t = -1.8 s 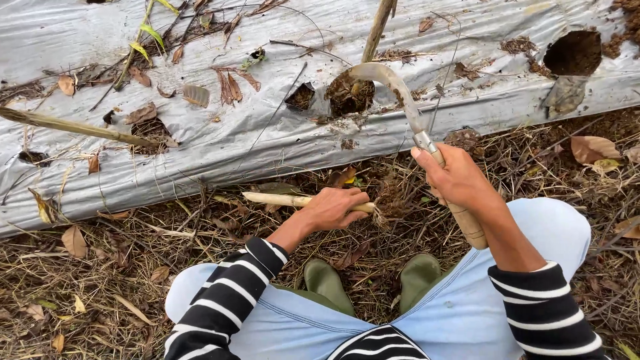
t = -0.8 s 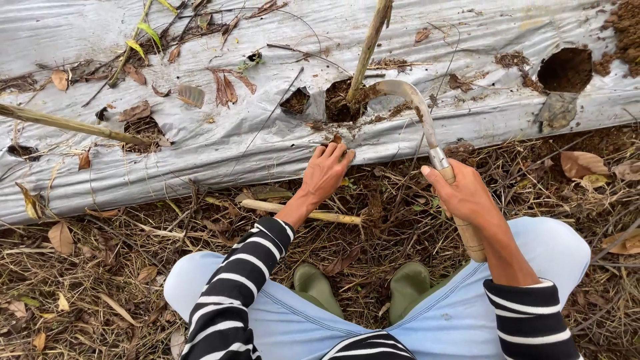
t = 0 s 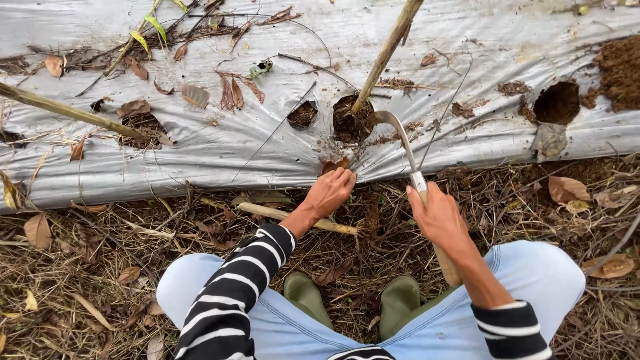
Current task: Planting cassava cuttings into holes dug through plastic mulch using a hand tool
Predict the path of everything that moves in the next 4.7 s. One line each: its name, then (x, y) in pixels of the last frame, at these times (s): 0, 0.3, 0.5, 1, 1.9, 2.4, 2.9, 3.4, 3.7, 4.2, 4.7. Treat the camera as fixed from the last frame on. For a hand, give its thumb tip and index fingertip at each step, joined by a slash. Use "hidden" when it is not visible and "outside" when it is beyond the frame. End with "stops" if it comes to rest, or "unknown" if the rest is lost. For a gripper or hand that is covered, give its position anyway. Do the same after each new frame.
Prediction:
sickle with wooden handle: (417, 180) (410, 182) (423, 185) (411, 186) (413, 171) (419, 189) (424, 188) (393, 179) (404, 191) (385, 180) (387, 185)
left hand: (348, 180)/(350, 176) (351, 182)/(355, 175) (354, 185)/(357, 176) (351, 186)/(352, 181) (346, 180)/(351, 174) (326, 155)/(331, 151) (342, 161)/(339, 148) (329, 177)/(333, 146) (327, 191)/(328, 146) (326, 198)/(339, 150) (326, 201)/(339, 148)
right hand: (412, 189)/(417, 201) (402, 193)/(411, 206) (416, 195)/(420, 207) (402, 195)/(408, 207) (404, 180)/(409, 190) (415, 202)/(416, 209) (415, 198)/(418, 207) (387, 187)/(389, 194) (396, 195)/(394, 207) (381, 183)/(379, 200) (384, 188)/(381, 204)

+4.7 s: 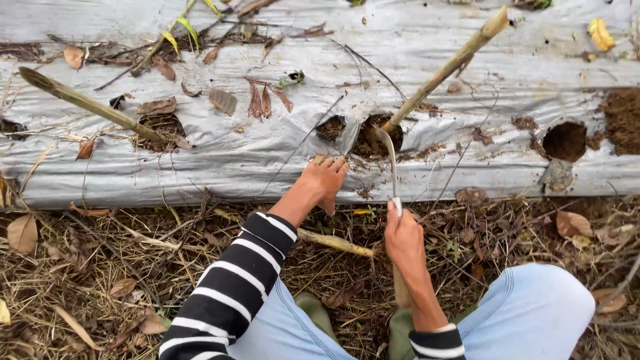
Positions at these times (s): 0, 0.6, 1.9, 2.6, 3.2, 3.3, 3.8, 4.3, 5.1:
sickle with wooden handle: (396, 205) (407, 206) (401, 210) (388, 204) (408, 221) (406, 218) (394, 213) (405, 223) (407, 213)
left hand: (332, 216)/(348, 165) (332, 222)/(351, 170) (340, 223)/(354, 175) (347, 217)/(359, 172) (345, 200)/(360, 168) (346, 189)/(356, 172) (359, 202)/(354, 175) (353, 216)/(358, 176) (353, 218)/(360, 175)
right hand: (394, 208)/(388, 223) (400, 207)/(395, 220) (398, 212)/(396, 230) (385, 204)/(384, 218) (404, 222)/(401, 238) (401, 220)/(398, 233) (392, 216)/(389, 229) (403, 230)/(404, 241) (405, 216)/(401, 232)

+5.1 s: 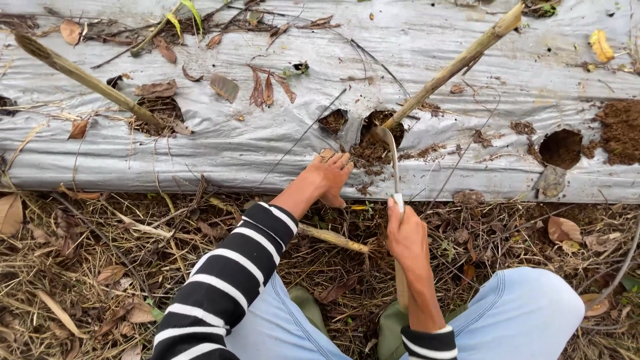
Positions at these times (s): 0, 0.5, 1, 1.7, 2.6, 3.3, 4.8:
sickle with wooden handle: (398, 201) (396, 198) (376, 191) (396, 210) (435, 228) (425, 227) (404, 207)
yellowish stalk with root clump: (455, 67) (455, 67) (455, 67) (455, 67) (455, 67) (350, 105) (295, 151)
left hand: (345, 206)/(352, 164) (344, 206)/(350, 164) (343, 208)/(349, 163) (342, 209)/(349, 165) (387, 144)/(402, 141) (340, 121)/(335, 126) (339, 149)/(320, 152)
right hand: (396, 203)/(392, 220) (391, 201)/(387, 216) (370, 195)/(374, 207) (394, 213)/(391, 228) (434, 230)/(422, 248) (423, 226)/(411, 245) (403, 208)/(397, 224)

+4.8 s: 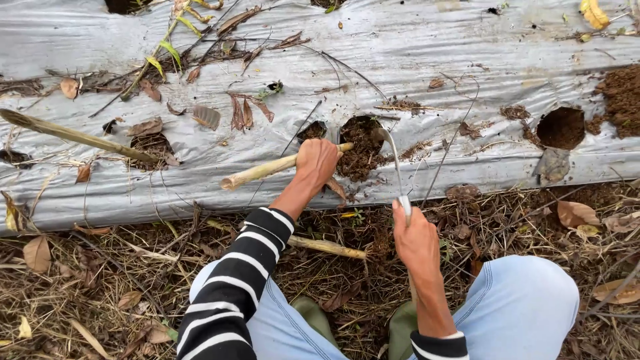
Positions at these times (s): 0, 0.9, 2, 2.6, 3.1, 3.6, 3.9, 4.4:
sickle with wooden handle: (404, 205) (396, 186) (396, 200) (421, 224) (420, 226) (424, 218) (400, 212) (409, 209)
yellowish stalk with root clump: (286, 163) (292, 187) (298, 201) (289, 181) (285, 172) (291, 181) (294, 188) (294, 187)
left hand: (339, 152)/(320, 158) (340, 163)/(325, 169) (343, 167)/(328, 177) (338, 161)/(326, 159) (333, 158)/(324, 153) (337, 161)/(326, 161) (336, 158)/(325, 164) (336, 155)/(323, 171)
right hand: (401, 207)/(400, 223) (390, 187)/(391, 204) (394, 204)/(391, 219) (414, 220)/(406, 239) (412, 224)/(400, 239) (416, 216)/(411, 228) (395, 215)/(396, 224) (399, 207)/(396, 217)

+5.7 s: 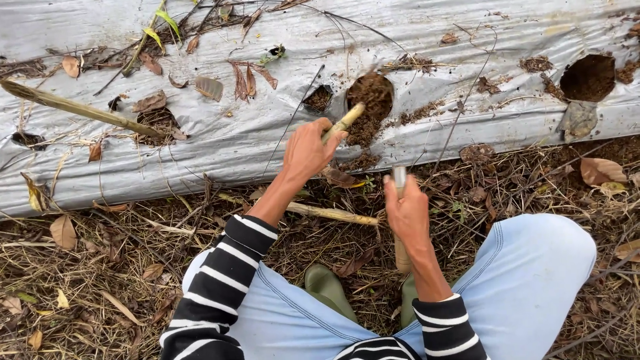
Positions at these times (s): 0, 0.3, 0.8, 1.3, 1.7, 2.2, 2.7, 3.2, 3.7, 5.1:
sickle with wooden handle: (399, 177) (388, 174) (391, 172) (417, 178) (447, 156) (439, 145) (433, 151) (412, 148) (402, 147) (436, 149)
yellowish stalk with root clump: (302, 158) (299, 162) (298, 163) (292, 173) (297, 195) (329, 247) stops
left hand: (339, 133)/(330, 137) (339, 139)/(330, 136) (333, 131)/(326, 141) (342, 153)/(329, 159) (351, 196)/(340, 193) (340, 193)/(350, 169) (332, 219)/(338, 202) (355, 204)/(355, 186) (331, 147)/(332, 139) (336, 106)/(337, 106)
right hand: (390, 179)/(389, 187) (380, 178)/(379, 185) (382, 176)/(382, 183) (406, 183)/(403, 188) (433, 166)/(434, 178) (425, 156)/(437, 172) (420, 166)/(429, 170) (402, 159)/(406, 162) (398, 156)/(400, 164) (431, 157)/(428, 170)

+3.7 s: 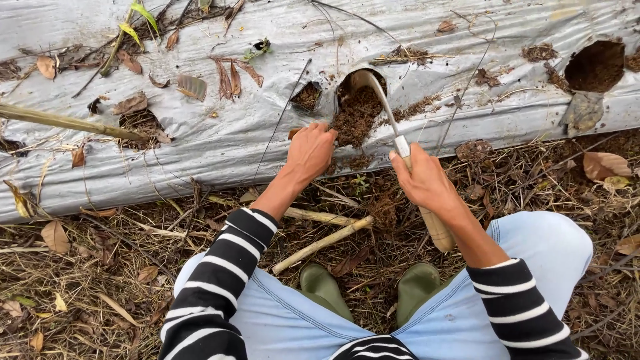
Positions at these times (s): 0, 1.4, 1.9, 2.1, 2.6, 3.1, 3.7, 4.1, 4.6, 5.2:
sickle with wooden handle: (402, 146) (438, 150) (396, 157) (390, 155) (447, 139) (454, 136) (451, 138) (443, 136) (419, 154) (417, 158)
left hand: (330, 143)/(331, 135) (334, 100)/(335, 99) (332, 98)/(332, 95) (334, 95)/(335, 91) (365, 88)/(363, 82) (359, 99)/(357, 99) (356, 107)/(362, 108) (361, 107)/(360, 115) (345, 160)/(345, 153) (359, 152)/(368, 149)
right hand: (398, 156)/(400, 164) (431, 159)/(429, 172) (390, 164)/(390, 177) (386, 162)/(385, 173) (437, 149)/(441, 164) (447, 148)/(444, 159) (439, 147)/(439, 162) (432, 145)/(433, 159) (410, 159)/(417, 174) (405, 164)/(415, 181)

